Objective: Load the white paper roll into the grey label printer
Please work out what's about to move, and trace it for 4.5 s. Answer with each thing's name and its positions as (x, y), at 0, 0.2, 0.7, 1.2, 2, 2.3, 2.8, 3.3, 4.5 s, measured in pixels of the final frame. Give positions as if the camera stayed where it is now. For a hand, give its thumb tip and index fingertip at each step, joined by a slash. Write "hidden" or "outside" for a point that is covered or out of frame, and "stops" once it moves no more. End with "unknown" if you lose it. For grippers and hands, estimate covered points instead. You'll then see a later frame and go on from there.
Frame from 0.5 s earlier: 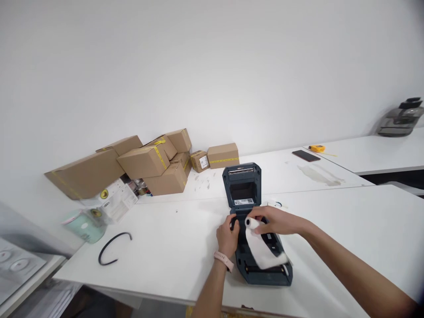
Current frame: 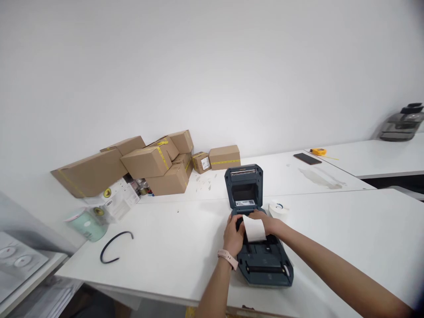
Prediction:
grey label printer with hinged lid: (254, 228) (254, 228) (254, 228) (254, 228) (257, 231) (259, 237) (258, 239) stops
left hand: (243, 222)/(244, 216) (242, 225)/(242, 216) (263, 271)/(272, 278) (265, 286)/(273, 286) (264, 288)/(272, 288) (260, 286)/(272, 286) (253, 287)/(266, 289) (257, 286)/(270, 303) (251, 290)/(260, 307)
right hand: (242, 228)/(239, 221) (242, 229)/(241, 223) (261, 245)/(253, 243) (277, 278)/(265, 262) (263, 173)/(253, 176) (285, 240)/(272, 229) (283, 255)/(276, 246) (283, 256)/(279, 243) (283, 258)/(288, 240)

